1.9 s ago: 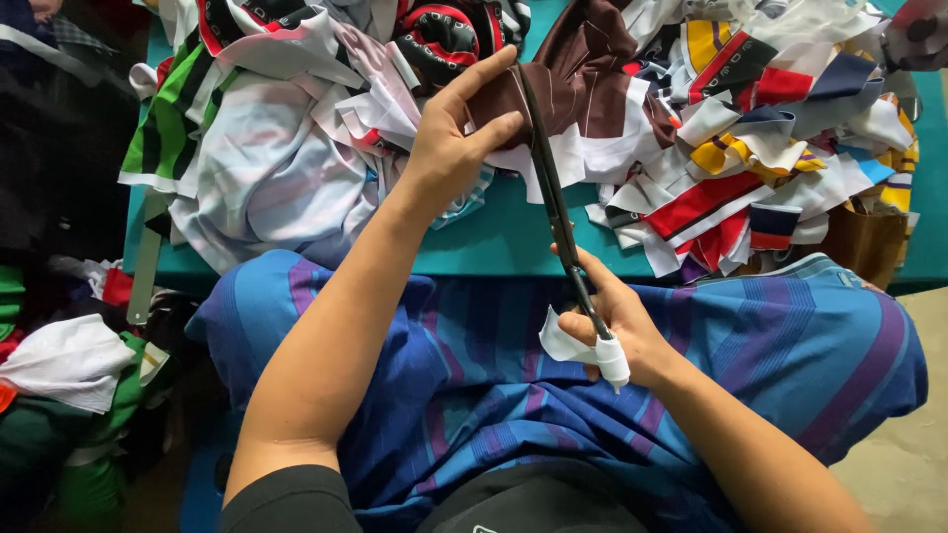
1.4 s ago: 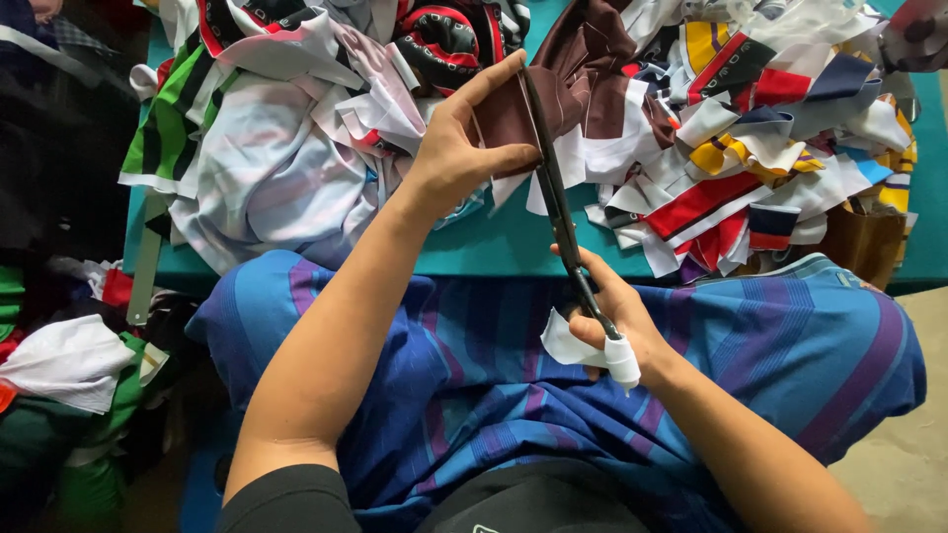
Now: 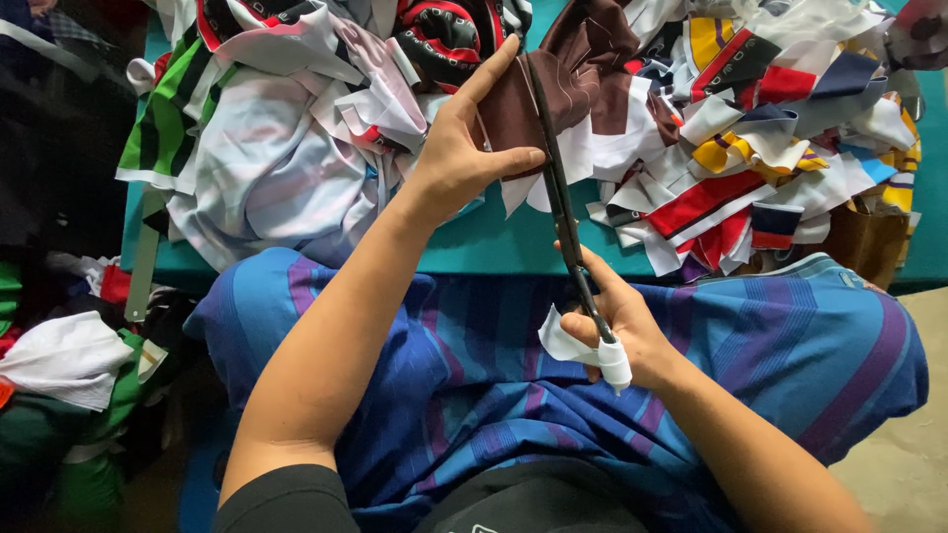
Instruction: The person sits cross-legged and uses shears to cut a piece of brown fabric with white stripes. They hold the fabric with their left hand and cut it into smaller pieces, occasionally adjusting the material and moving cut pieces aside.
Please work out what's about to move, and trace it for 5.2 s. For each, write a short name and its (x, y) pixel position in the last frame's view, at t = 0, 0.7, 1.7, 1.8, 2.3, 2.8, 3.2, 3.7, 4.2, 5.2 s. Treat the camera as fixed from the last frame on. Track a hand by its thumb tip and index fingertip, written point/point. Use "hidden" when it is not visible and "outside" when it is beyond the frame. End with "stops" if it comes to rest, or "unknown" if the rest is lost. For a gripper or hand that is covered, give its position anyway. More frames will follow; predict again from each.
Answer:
left hand: (544, 156)/(514, 42) (541, 157)/(521, 51) (545, 160)/(522, 49) (532, 122)/(521, 50) (536, 139)/(516, 49) (549, 166)/(521, 52) (550, 167)/(520, 50) (512, 116)/(508, 52) (521, 144)/(519, 52) (550, 172)/(529, 56)
right hand: (562, 323)/(561, 241) (574, 323)/(561, 238) (564, 321)/(563, 239) (561, 318)/(560, 237) (569, 321)/(560, 239) (572, 322)/(560, 243) (568, 321)/(563, 240) (564, 319)/(563, 234) (575, 326)/(558, 243) (581, 330)/(564, 242)

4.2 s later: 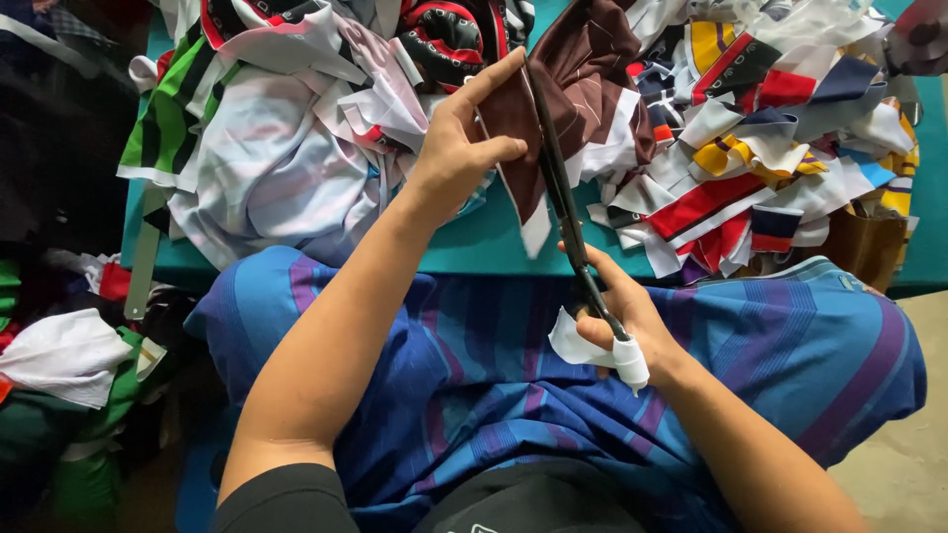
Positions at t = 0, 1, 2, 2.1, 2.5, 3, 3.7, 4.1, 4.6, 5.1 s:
large black shears with white-wrapped handle: (570, 227) (577, 225) (577, 223) (577, 223) (579, 225) (579, 226) (580, 224) (580, 222) (581, 222) (589, 241)
left hand: (525, 145)/(523, 52) (553, 173)/(533, 57) (559, 173)/(533, 60) (558, 174)/(532, 60) (561, 177)/(531, 59) (565, 180)/(533, 58) (565, 186)/(537, 63) (564, 186)/(535, 62) (565, 186)/(535, 63) (495, 100)/(513, 98)
right hand: (577, 326)/(560, 243) (584, 329)/(566, 242) (580, 325)/(567, 241) (578, 324)/(566, 242) (586, 329)/(565, 243) (577, 319)/(568, 245) (578, 320)/(570, 241) (576, 317)/(570, 241) (573, 317)/(570, 240) (591, 321)/(594, 247)

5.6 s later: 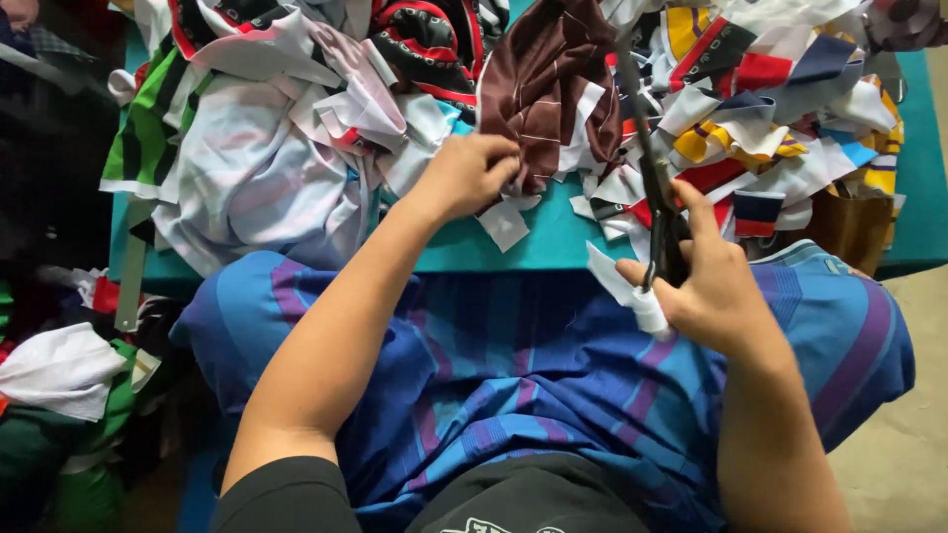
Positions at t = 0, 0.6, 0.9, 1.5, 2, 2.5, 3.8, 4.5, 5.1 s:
large black shears with white-wrapped handle: (655, 185) (679, 153) (651, 94) (647, 97) (729, 132) (714, 47) (631, 85) stops
left hand: (515, 161)/(519, 157) (503, 225)/(492, 218) (502, 229)/(509, 219) outside (397, 141)/(383, 139) (478, 194)/(474, 192) (499, 151)/(507, 175) (492, 165)/(511, 151) (536, 180)/(506, 180)
right hand: (621, 272)/(661, 189) (642, 242)/(688, 175) (686, 106)/(675, 69) (707, 136)/(673, 76) (771, 197)/(775, 136) (777, 94)/(774, 18) (618, 163)/(657, 121) (630, 156)/(659, 117) (628, 163)/(656, 125)

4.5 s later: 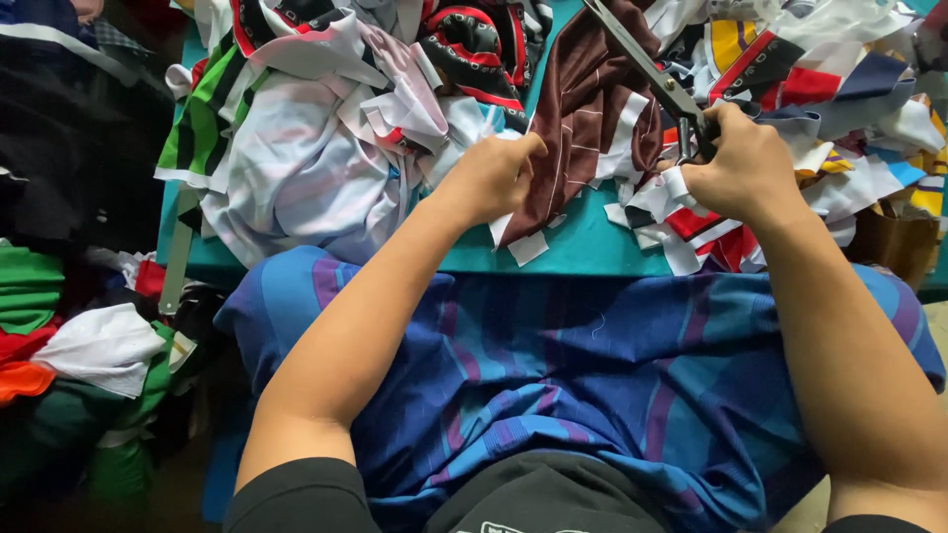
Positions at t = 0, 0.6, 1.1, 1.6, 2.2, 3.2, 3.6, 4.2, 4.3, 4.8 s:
large black shears with white-wrapped handle: (674, 95) (669, 100) (724, 137) (709, 89) (606, 124) (617, 121) (720, 69) (644, 101) (641, 96) (738, 65)
brown fabric with white stripes: (584, 116) (590, 108) (592, 108) (587, 108) (598, 106) (598, 118) (596, 115) (604, 127) (604, 147) (612, 135)
left hand: (525, 169)/(544, 156) (568, 186)/(537, 185) (544, 196)/(521, 192) (533, 132)/(538, 124) (576, 159)/(584, 142) (564, 150)/(591, 130) (562, 155)/(587, 138) (573, 149)/(591, 100) (584, 171)/(613, 134) (541, 152)/(574, 135)
right hand: (665, 166)/(695, 128) (663, 173)/(692, 136) (735, 213)/(764, 192) (639, 146)/(682, 116) (570, 190)/(574, 175) (590, 164)/(594, 176) (643, 127)/(661, 118) (611, 141)/(606, 161) (622, 132)/(607, 154) (674, 108)/(686, 123)

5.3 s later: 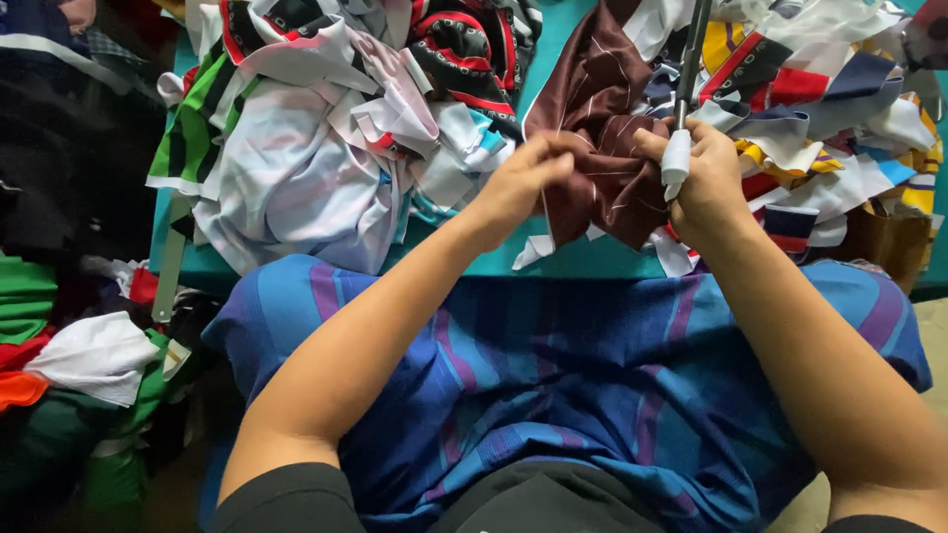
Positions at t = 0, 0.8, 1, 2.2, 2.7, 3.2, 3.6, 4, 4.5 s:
large black shears with white-wrapped handle: (686, 81) (688, 63) (618, 126) (743, 59) (757, 61) (629, 135) (587, 178) (573, 205) (540, 229)
brown fabric with white stripes: (598, 139) (543, 84) (536, 115) (562, 139) (576, 144) (565, 146) (561, 139) (470, 128) (453, 130)
left hand: (568, 169)/(589, 151) (429, 75)/(442, 41) (458, 147)/(454, 121) (475, 172)/(491, 150) (479, 200)/(520, 201) (471, 162)/(503, 144) (453, 160)/(486, 136) (385, 115)/(372, 76) (390, 118)/(372, 76)
right hand: (632, 124)/(655, 119) (645, 122)/(661, 113) (598, 180)/(603, 153) (724, 86)/(731, 53) (701, 108)/(719, 89) (654, 181)/(629, 166) (659, 252)/(585, 208) (656, 283)/(577, 233) (624, 295)/(554, 245)

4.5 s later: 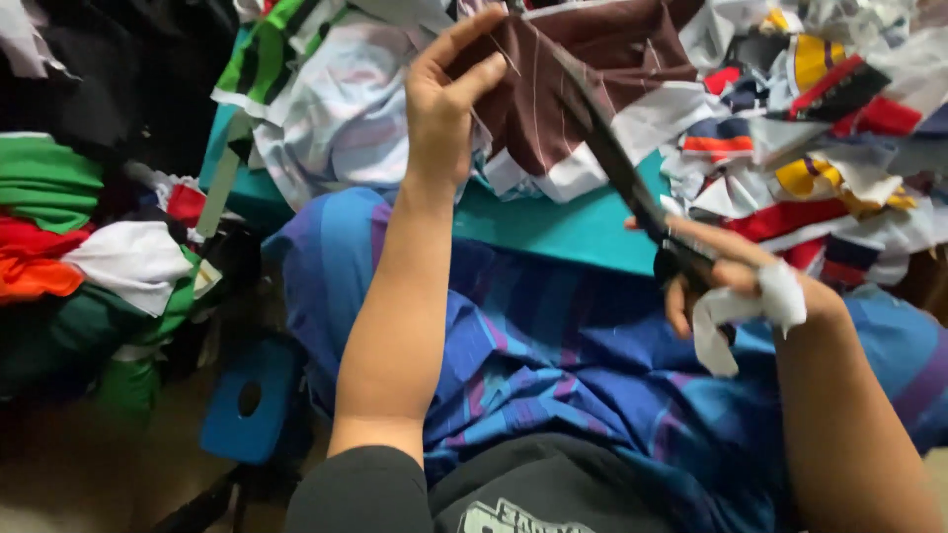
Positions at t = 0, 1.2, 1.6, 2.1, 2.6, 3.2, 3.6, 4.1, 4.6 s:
large black shears with white-wrapped handle: (637, 200) (624, 199) stops
brown fabric with white stripes: (563, 86) (617, 75) stops
left hand: (503, 62)/(497, 14) (590, 132)/(562, 32) (588, 133)/(561, 32) (536, 69)/(544, 47) (575, 109)/(559, 32) (595, 118)/(556, 27) (594, 119)/(560, 25) (595, 123)/(563, 24) (594, 125)/(553, 21)
right hand: (719, 277)/(641, 221) (661, 287)/(611, 230) (645, 294)/(608, 230) (636, 290)/(605, 239) (655, 293)/(613, 234) (643, 297)/(609, 233) (649, 297)/(609, 234) (647, 294)/(608, 237) (624, 294)/(606, 237)

